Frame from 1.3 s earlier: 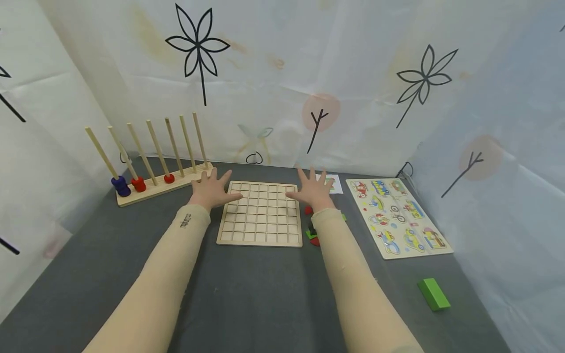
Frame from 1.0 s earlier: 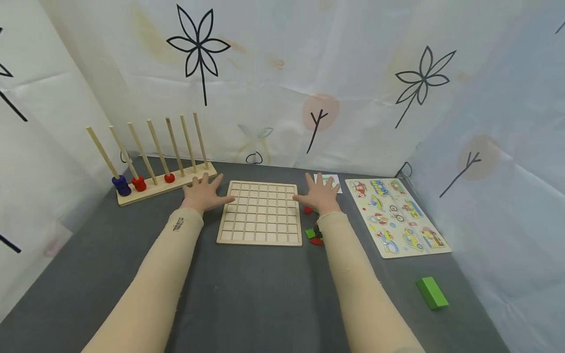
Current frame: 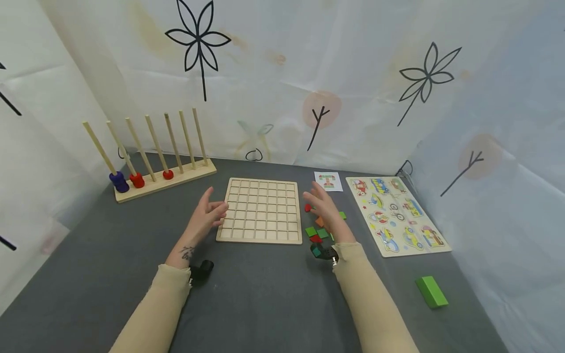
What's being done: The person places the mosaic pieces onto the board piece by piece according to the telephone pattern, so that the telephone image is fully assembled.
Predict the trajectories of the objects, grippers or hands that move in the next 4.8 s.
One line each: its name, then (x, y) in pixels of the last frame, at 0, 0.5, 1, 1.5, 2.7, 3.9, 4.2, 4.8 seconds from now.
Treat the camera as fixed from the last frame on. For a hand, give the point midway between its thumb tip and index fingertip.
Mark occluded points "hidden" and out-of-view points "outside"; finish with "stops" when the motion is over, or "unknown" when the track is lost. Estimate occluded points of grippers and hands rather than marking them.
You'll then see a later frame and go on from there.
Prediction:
light green square tile: hidden hidden (335, 235) (335, 235) (327, 217) (282, 198) stops
left hand: (216, 195) (218, 207) (222, 221) (222, 227) stops
right hand: (308, 187) (312, 194) (321, 195) (334, 207) (321, 220) (281, 197) (281, 198) (298, 193)

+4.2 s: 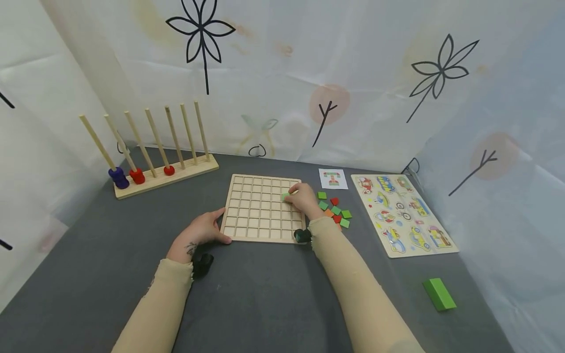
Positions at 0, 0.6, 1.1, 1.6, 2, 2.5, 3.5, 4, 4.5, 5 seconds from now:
red quarter-circle tile: (335, 201) (335, 201) (323, 191) (311, 180) (291, 181) (286, 187) stops
right hand: (285, 196) (303, 191) (332, 203) (306, 180) (289, 179) (282, 186) (280, 187) (281, 189) (312, 179) (321, 193)

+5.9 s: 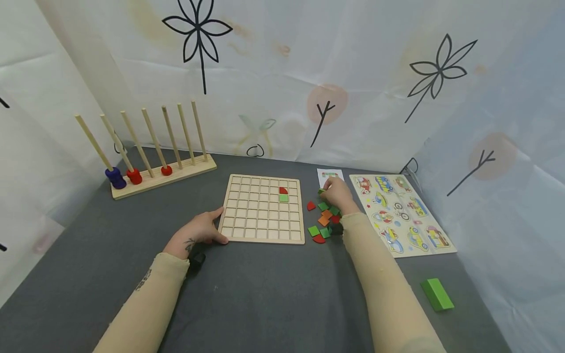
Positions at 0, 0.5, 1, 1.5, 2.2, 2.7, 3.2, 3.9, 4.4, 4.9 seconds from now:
green square tile: (322, 191) (294, 176) (276, 184) (274, 189) stops
light green square tile: (343, 224) (343, 224) (343, 224) (343, 224) (343, 224) (343, 224) (343, 224) (343, 223) (344, 223) (322, 191)
right hand: (323, 194) (293, 176) (276, 182) (273, 185) (274, 191) (288, 174) (332, 196) (345, 223) (344, 229) (321, 196)

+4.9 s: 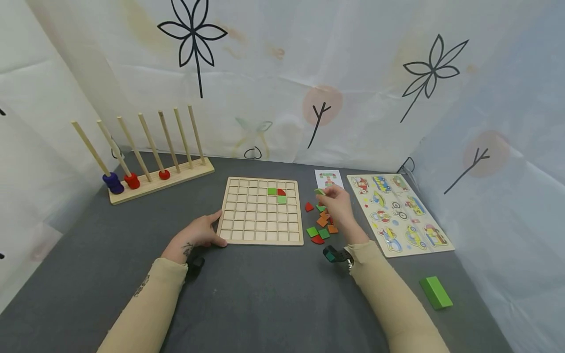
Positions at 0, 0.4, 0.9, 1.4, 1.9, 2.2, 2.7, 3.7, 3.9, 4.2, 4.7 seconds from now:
light green square tile: (320, 191) (287, 177) (265, 181) (263, 189) stops
right hand: (318, 196) (285, 179) (265, 178) (261, 185) (260, 186) (261, 191) (288, 177) (342, 213) stops

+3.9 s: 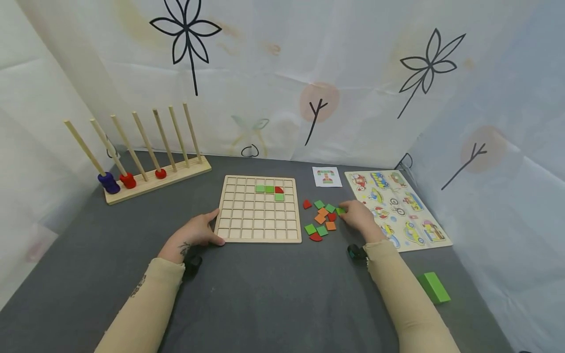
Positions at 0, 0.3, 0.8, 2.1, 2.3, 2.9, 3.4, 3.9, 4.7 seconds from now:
green square tile: (340, 211) (342, 211) (344, 210) (257, 178) (253, 183) (250, 188) stops
right hand: (339, 211) (340, 212) (340, 211) (255, 176) (253, 179) (250, 182) (249, 183) (249, 181) (299, 185)

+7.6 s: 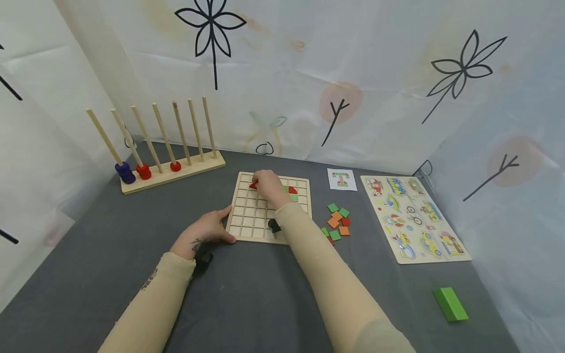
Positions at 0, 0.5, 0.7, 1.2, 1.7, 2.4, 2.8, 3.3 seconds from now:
right hand: (252, 183) (252, 184) (252, 185) (248, 182) (271, 171) (321, 183) (332, 206) (334, 205)

